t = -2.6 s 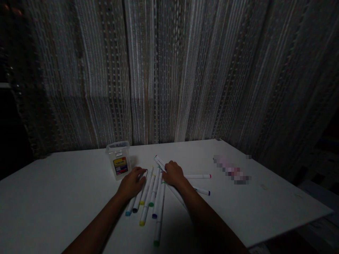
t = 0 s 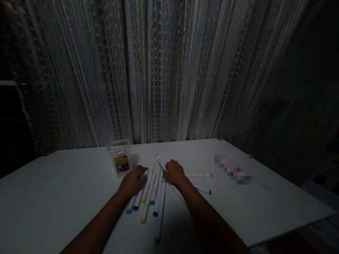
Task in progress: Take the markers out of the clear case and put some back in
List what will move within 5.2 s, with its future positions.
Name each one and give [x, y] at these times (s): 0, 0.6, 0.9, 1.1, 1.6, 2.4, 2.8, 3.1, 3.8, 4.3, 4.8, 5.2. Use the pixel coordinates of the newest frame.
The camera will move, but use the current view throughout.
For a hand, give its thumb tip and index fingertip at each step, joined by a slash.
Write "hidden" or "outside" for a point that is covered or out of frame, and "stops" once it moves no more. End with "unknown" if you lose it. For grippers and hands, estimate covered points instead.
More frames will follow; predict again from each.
white marker with yellow cap: [149, 183] [149, 183] [149, 183] [149, 183] [149, 183] [149, 183] [149, 183] [149, 183] [149, 183] [149, 183] [149, 183] [146, 172]
white marker with light blue cap: [135, 196] [135, 196] [135, 196] [135, 196] [135, 196] [135, 193] [135, 187] hidden hidden hidden hidden hidden
left hand: [145, 175]/[148, 169] [145, 175]/[147, 169] [145, 175]/[147, 169] [145, 175]/[147, 169] [145, 175]/[147, 169] [141, 176]/[143, 168] [142, 172]/[141, 166] [146, 171]/[147, 165] [153, 176]/[155, 171] [150, 180]/[152, 173] [147, 176]/[149, 173] [148, 178]/[144, 178]
right hand: [165, 170]/[166, 169] [165, 170]/[166, 169] [165, 170]/[166, 169] [165, 170]/[166, 169] [164, 170]/[166, 169] [165, 170]/[168, 166] [165, 169]/[168, 167] [166, 167]/[168, 167] [172, 166]/[170, 166] [162, 174]/[164, 172] [151, 179]/[154, 175] [153, 178]/[155, 175]

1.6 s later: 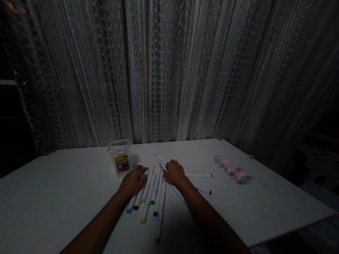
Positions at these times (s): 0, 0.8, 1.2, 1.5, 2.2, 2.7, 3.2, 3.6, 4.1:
white marker with yellow cap: [149, 183] [149, 183] [149, 183] [149, 183] [149, 183] [149, 183] [149, 183] [147, 169] [145, 153]
white marker with light blue cap: [135, 196] [136, 192] [135, 186] hidden hidden hidden hidden hidden hidden
left hand: [145, 175]/[148, 169] [141, 176]/[143, 168] [142, 172]/[142, 166] [146, 171]/[147, 165] [153, 176]/[155, 171] [150, 179]/[152, 173] [147, 176]/[149, 173] [148, 177]/[144, 178] [146, 155]/[144, 153]
right hand: [165, 170]/[166, 169] [165, 170]/[169, 166] [165, 169]/[168, 167] [167, 166]/[168, 167] [172, 166]/[171, 166] [162, 174]/[165, 172] [151, 179]/[154, 175] [153, 178]/[155, 175] [155, 168]/[155, 166]

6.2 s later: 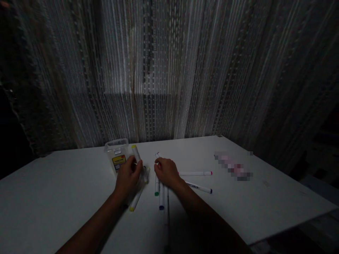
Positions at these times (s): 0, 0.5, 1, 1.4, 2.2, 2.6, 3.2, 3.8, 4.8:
white marker with yellow cap: [139, 162] [136, 165] [138, 168] [139, 170] [139, 159] [136, 163] stops
right hand: [155, 165]/[154, 162] [155, 165]/[154, 163] [155, 165]/[154, 164] [154, 167]/[152, 166] [155, 168]/[152, 168] stops

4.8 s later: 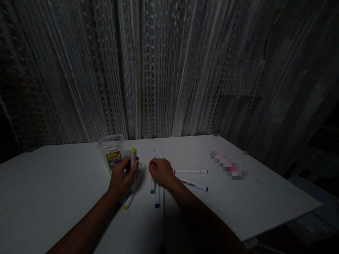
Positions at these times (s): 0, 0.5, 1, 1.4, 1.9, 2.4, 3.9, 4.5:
white marker with yellow cap: [133, 160] [133, 160] [134, 160] [134, 160] [134, 160] [135, 160] [88, 130] [129, 152]
left hand: [138, 162]/[138, 161] [138, 162]/[138, 161] [138, 162]/[139, 162] [138, 162]/[139, 161] [138, 162]/[139, 162] [139, 162]/[140, 162] [94, 124]/[95, 124] [126, 137]/[125, 138]
right hand: [150, 165]/[149, 167] [150, 165]/[149, 166] [151, 165]/[149, 167] [151, 165]/[149, 167] [150, 165]/[148, 167] [150, 165]/[149, 167] [151, 164]/[148, 168] [142, 164]/[144, 171]

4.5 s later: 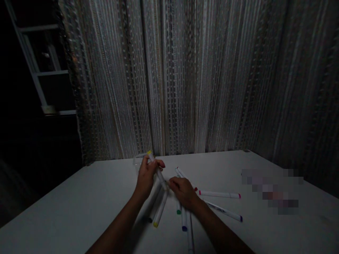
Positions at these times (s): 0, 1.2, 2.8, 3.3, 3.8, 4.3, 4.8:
clear plastic marker case: [139, 165] [155, 175] [153, 186] [152, 190] stops
white marker with yellow cap: [158, 171] [148, 196] [143, 163] [145, 173] [147, 180] stops
left hand: [156, 158]/[154, 159] [157, 180]/[151, 170] [146, 161]/[144, 157] [148, 168]/[146, 164] [146, 169]/[144, 166] [146, 170]/[145, 168] [148, 169]/[143, 170]
right hand: [168, 183]/[170, 189] [158, 211]/[157, 213] [153, 201]/[155, 180] [153, 206]/[155, 183] unknown

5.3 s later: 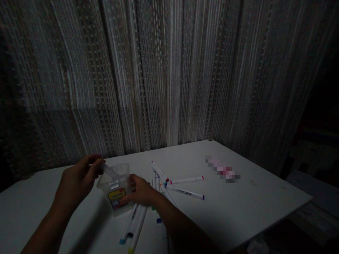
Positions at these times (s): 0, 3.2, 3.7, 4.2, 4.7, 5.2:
clear plastic marker case: [117, 190] [118, 188] [119, 188] [118, 188] [119, 186] [120, 183]
white marker with yellow cap: [110, 172] [89, 159] [111, 171] [112, 185] stops
left hand: [104, 161]/[102, 159] [89, 151]/[66, 138] [113, 163]/[108, 155] [107, 168]/[107, 164] [147, 218]/[154, 208] [155, 198]/[159, 190]

